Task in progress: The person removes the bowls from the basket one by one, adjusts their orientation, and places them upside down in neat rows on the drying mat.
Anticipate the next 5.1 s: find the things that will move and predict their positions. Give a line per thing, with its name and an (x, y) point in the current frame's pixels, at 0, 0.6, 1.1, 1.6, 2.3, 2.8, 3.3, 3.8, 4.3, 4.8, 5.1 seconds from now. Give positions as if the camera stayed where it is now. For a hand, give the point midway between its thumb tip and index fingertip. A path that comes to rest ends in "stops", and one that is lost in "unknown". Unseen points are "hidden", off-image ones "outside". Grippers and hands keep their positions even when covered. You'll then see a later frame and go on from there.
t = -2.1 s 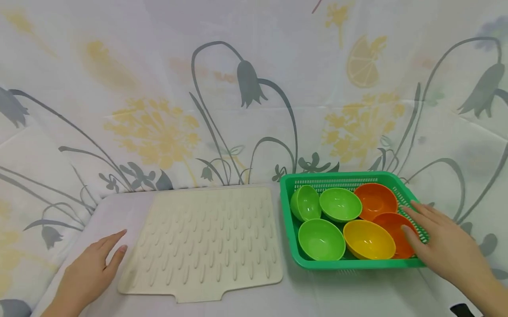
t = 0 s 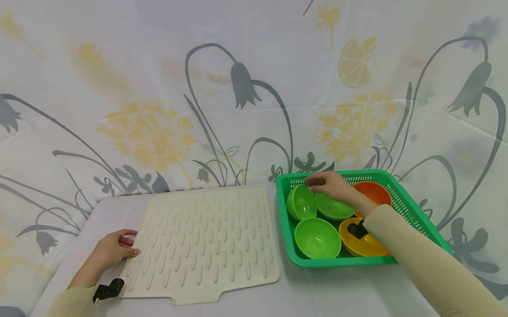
green plastic bowl: (302, 203) (302, 203) (301, 204) (301, 196) (306, 194) (309, 202) (309, 204) (300, 212) (286, 224) (269, 231) (262, 232)
left hand: (142, 240) (142, 240) (142, 240) (143, 240) (142, 241) (140, 241) (141, 237) (165, 225) (209, 229) (241, 231) (244, 234)
right hand: (309, 185) (304, 187) (305, 187) (309, 178) (317, 180) (319, 186) (318, 187) (310, 194) (296, 203) (282, 211) (276, 212)

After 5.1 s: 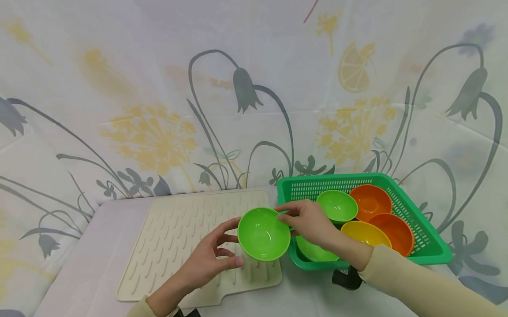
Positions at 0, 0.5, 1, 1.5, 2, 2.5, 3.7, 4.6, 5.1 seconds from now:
green plastic bowl: (264, 234) (252, 234) (245, 235) (244, 234) (239, 233) (237, 230) (232, 234) (214, 232) (198, 221)
left hand: (246, 236) (240, 233) (233, 234) (231, 233) (225, 232) (226, 232) (227, 236) (209, 231) (194, 222)
right hand: (278, 215) (272, 217) (266, 222) (265, 225) (261, 225) (261, 221) (249, 230) (229, 229) (213, 218)

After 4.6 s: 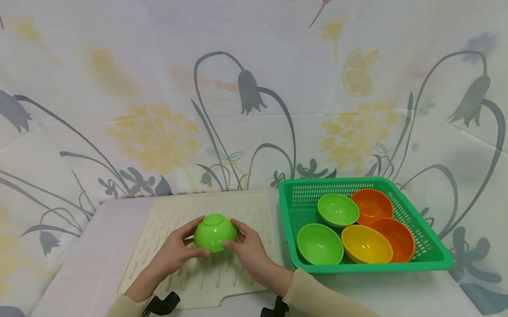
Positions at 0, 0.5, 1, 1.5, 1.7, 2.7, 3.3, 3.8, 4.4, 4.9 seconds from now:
green plastic bowl: (215, 232) (200, 222) (181, 211) (170, 208) stops
left hand: (210, 232) (196, 222) (178, 212) (167, 209) (167, 211) stops
right hand: (230, 230) (214, 218) (199, 211) (188, 211) (188, 213) (195, 205) (218, 184) (292, 183) (303, 214) (309, 230)

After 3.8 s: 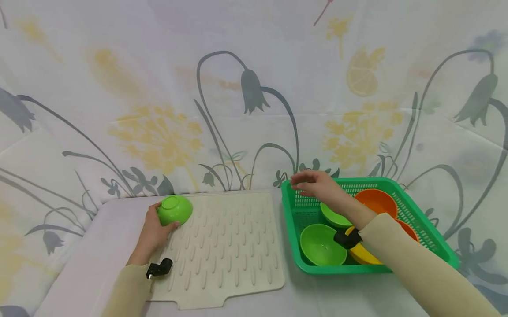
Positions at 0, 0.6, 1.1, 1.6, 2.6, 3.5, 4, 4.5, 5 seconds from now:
green plastic bowl: (323, 245) (323, 245) (324, 245) (325, 244) (319, 220) (290, 232) (267, 249) (255, 258) (254, 256)
left hand: (171, 212) (172, 212) (172, 212) (171, 212) (171, 213) (171, 211) (171, 212) (169, 212) (187, 213)
right hand: (295, 183) (306, 214) (312, 230) (319, 226) (325, 204) (300, 214) (278, 229) (266, 236) (266, 237)

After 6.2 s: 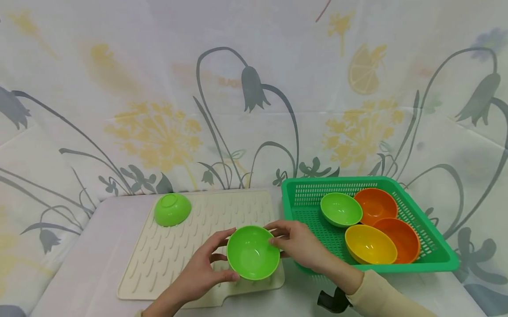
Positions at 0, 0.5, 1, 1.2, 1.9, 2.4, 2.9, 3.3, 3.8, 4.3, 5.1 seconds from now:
green plastic bowl: (253, 253) (253, 253) (250, 247) (249, 246) (247, 244) (245, 243) (245, 244) (246, 243) (246, 243) (243, 242) (234, 237)
left hand: (241, 249) (240, 249) (236, 245) (235, 246) (233, 244) (234, 247) (235, 252) (234, 248) (234, 245) (234, 243) (229, 235)
right hand: (268, 234) (269, 235) (271, 232) (271, 233) (267, 231) (263, 228) (257, 232) (258, 232) (258, 234) (252, 237) (246, 231)

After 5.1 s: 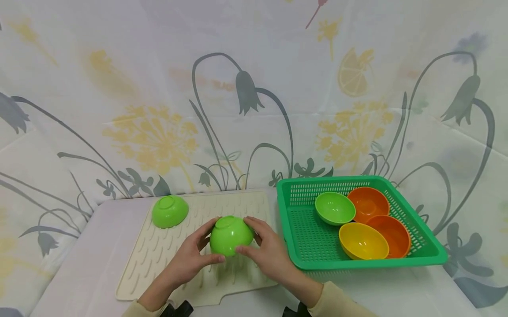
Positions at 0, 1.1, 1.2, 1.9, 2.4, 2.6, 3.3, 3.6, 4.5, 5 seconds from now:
green plastic bowl: (231, 236) (220, 214) (220, 214) (216, 211) (214, 210) (214, 209) (214, 211) (213, 211) (215, 211) hidden
left hand: (226, 235) (218, 214) (218, 213) (216, 211) (213, 209) stops
right hand: (242, 230) (233, 210) (233, 210) (227, 207) (228, 208) (227, 209) (225, 208) (226, 207) (277, 191) (328, 181)

